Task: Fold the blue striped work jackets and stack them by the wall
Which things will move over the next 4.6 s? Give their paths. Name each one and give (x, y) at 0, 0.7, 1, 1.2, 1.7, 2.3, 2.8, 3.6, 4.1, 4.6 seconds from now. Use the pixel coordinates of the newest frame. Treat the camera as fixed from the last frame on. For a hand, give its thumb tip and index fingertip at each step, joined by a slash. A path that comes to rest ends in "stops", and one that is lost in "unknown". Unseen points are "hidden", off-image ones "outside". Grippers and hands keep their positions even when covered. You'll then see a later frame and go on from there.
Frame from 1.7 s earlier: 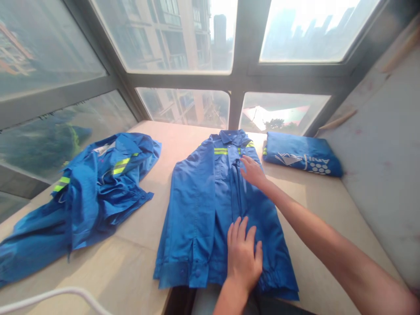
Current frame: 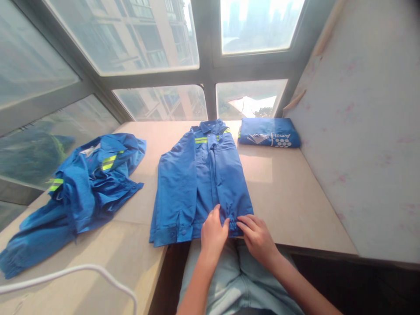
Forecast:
blue striped work jacket: (202, 186) (206, 185) (206, 187) (205, 187) (204, 190) (204, 185) (211, 186) (219, 184) stops
left hand: (226, 219)/(219, 206) (162, 232)/(152, 228) (163, 232)/(160, 233) (157, 232)/(157, 233) (160, 230)/(155, 226) (170, 241)/(171, 226) (204, 230)/(212, 225) (217, 235)/(227, 225) (209, 234)/(223, 218) (216, 245)/(230, 225)
right hand: (247, 230)/(236, 224) (247, 228)/(240, 227) (247, 228)/(241, 227) (247, 228)/(241, 226) (221, 199)/(216, 198) (156, 165)/(161, 161) unknown

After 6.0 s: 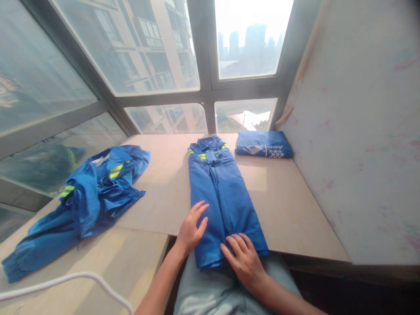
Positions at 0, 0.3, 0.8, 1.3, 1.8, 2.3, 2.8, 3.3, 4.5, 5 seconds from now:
blue striped work jacket: (220, 201) (221, 200) (220, 206) (216, 188) (215, 187) (217, 187) (217, 189) (217, 191) (216, 191) (221, 206)
left hand: (206, 217)/(210, 205) (219, 199)/(227, 190) (225, 217)/(229, 204) (185, 188)/(195, 195) (196, 192)/(196, 187) (194, 189)/(195, 192) (190, 214)/(188, 208) (190, 216)/(187, 211) (196, 184)/(193, 173) (201, 191)/(198, 185)
right hand: (229, 250)/(220, 244) (230, 254)/(222, 248) (230, 264)/(230, 261) (213, 155)/(215, 151) (237, 184)/(239, 181) (243, 187)/(246, 181) (248, 203)/(249, 195) (250, 205)/(251, 196) (227, 177)/(225, 169) (231, 192)/(228, 183)

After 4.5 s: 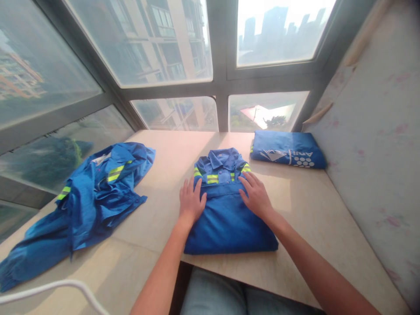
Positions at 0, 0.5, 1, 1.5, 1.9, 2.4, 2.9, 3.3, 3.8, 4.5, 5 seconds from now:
blue striped work jacket: (226, 206) (233, 225) (232, 228) (231, 224) (235, 224) (238, 224) (233, 224) (233, 225) (234, 221) stops
left hand: (203, 194)/(201, 181) (209, 204)/(206, 195) (206, 170)/(206, 169) (200, 171)/(200, 171) (233, 162)/(228, 156) (232, 163)/(229, 157) (202, 167)/(200, 167) (204, 166)/(201, 165) (188, 228)/(199, 216) (196, 221)/(208, 215) (196, 217)/(206, 211)
right hand: (241, 190)/(239, 179) (245, 209)/(242, 196) (245, 210)/(242, 196) (245, 209)/(242, 196) (245, 170)/(243, 166) (246, 168)/(245, 169) (243, 164)/(243, 167) (242, 163)/(244, 166) (275, 215)/(262, 204) (272, 214)/(257, 216) (268, 212)/(256, 209)

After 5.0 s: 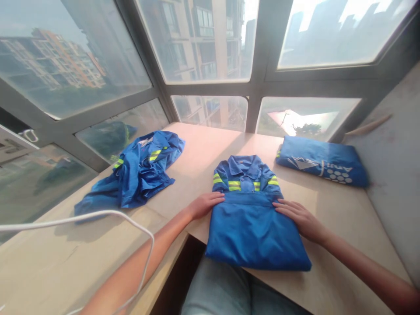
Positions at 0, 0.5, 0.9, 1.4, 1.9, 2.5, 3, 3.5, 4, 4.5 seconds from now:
blue striped work jacket: (251, 213) (249, 173) (252, 175) (246, 173) (254, 204) (314, 187) (325, 143) (322, 144) (327, 150) (327, 150)
left hand: (216, 204)/(225, 200) (220, 182)/(223, 183) (223, 181)/(221, 182) (218, 177)/(215, 181) (217, 200)/(211, 197) (262, 179)/(252, 168) (289, 142)/(287, 138) (280, 150)/(276, 147) (190, 161)/(190, 156) (141, 152)/(137, 149)
right hand: (287, 216)/(275, 211) (280, 174)/(275, 174) (274, 178)/(275, 170) (266, 173)/(267, 170) (282, 209)/(283, 210) (342, 202)/(344, 190) (357, 152)/(365, 147) (352, 162)/(357, 155) (276, 196)/(272, 190) (274, 197)/(269, 191)

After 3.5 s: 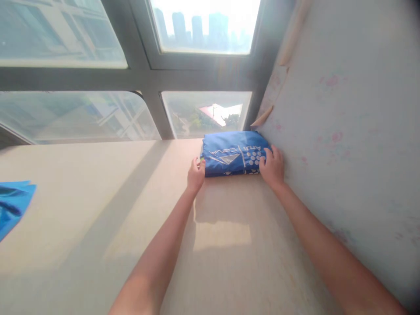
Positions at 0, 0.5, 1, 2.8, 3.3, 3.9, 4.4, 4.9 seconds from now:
blue striped work jacket: (235, 152) (243, 159) stops
blue striped work jacket: outside outside outside outside hidden (136, 250) (140, 247) outside
left hand: (203, 162)/(200, 158) (17, 258)/(19, 243) outside outside unknown
right hand: (263, 159)/(264, 150) (212, 226)/(207, 218) (211, 228)/(204, 220) (202, 224)/(203, 216) unknown

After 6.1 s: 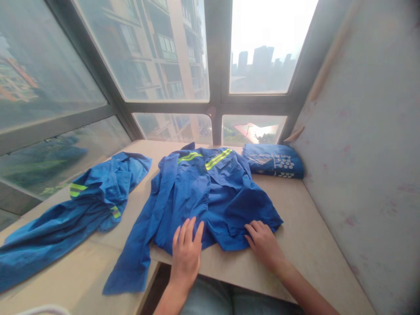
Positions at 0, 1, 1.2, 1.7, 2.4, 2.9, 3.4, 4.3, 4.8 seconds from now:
left hand: (196, 242)/(204, 224) (189, 248)/(191, 238) (193, 232)/(196, 230) (213, 228)/(213, 239) (176, 263)/(177, 252) (165, 235)/(164, 228) unknown
right hand: (249, 234)/(245, 228) (237, 229)/(235, 231) (238, 229)/(235, 230) (241, 224)/(238, 223) (285, 226)/(280, 213) (274, 214)/(272, 211) (292, 208)/(287, 199) (244, 231)/(239, 231) (243, 234)/(238, 232)

